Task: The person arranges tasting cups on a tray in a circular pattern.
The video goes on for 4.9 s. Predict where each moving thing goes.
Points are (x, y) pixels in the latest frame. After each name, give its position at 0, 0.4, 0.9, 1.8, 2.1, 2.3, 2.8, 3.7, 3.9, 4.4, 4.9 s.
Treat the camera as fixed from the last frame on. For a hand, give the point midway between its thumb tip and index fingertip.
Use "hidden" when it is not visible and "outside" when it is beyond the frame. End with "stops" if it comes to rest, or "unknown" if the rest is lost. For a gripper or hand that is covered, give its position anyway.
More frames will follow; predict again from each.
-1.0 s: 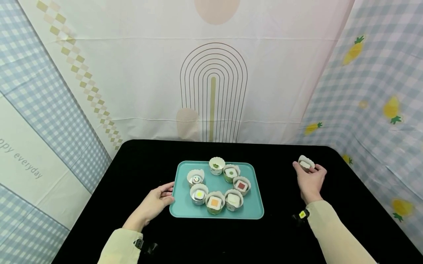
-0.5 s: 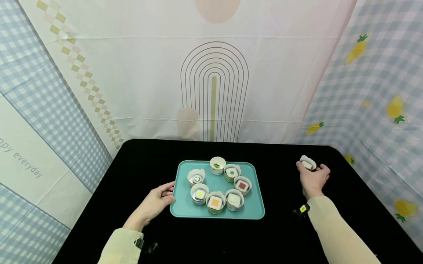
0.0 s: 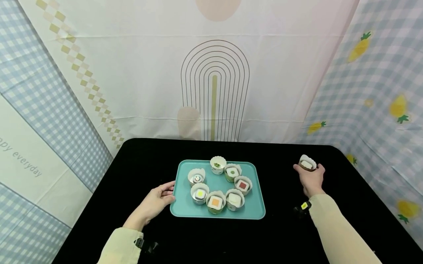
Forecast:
paper tasting cup with white liner and white cube: (307, 164) (306, 164) (305, 164) (304, 164) (304, 163) (302, 161) (287, 152) (257, 153) (251, 154) (226, 153) (208, 151)
right hand: (309, 164) (303, 164) (303, 165) (302, 165) (301, 165) (299, 163) (286, 152) (255, 152) (250, 152) (224, 153) (207, 152)

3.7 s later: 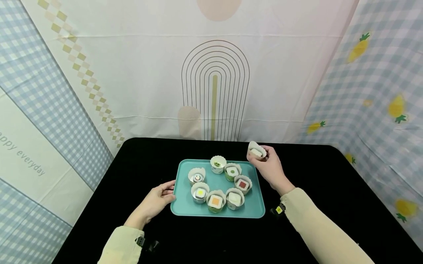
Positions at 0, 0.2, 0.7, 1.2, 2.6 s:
paper tasting cup with white liner and white cube: (256, 153) (251, 153) (226, 153) (208, 151) (201, 162)
right hand: (255, 151) (249, 152) (224, 153) (208, 151) (203, 156)

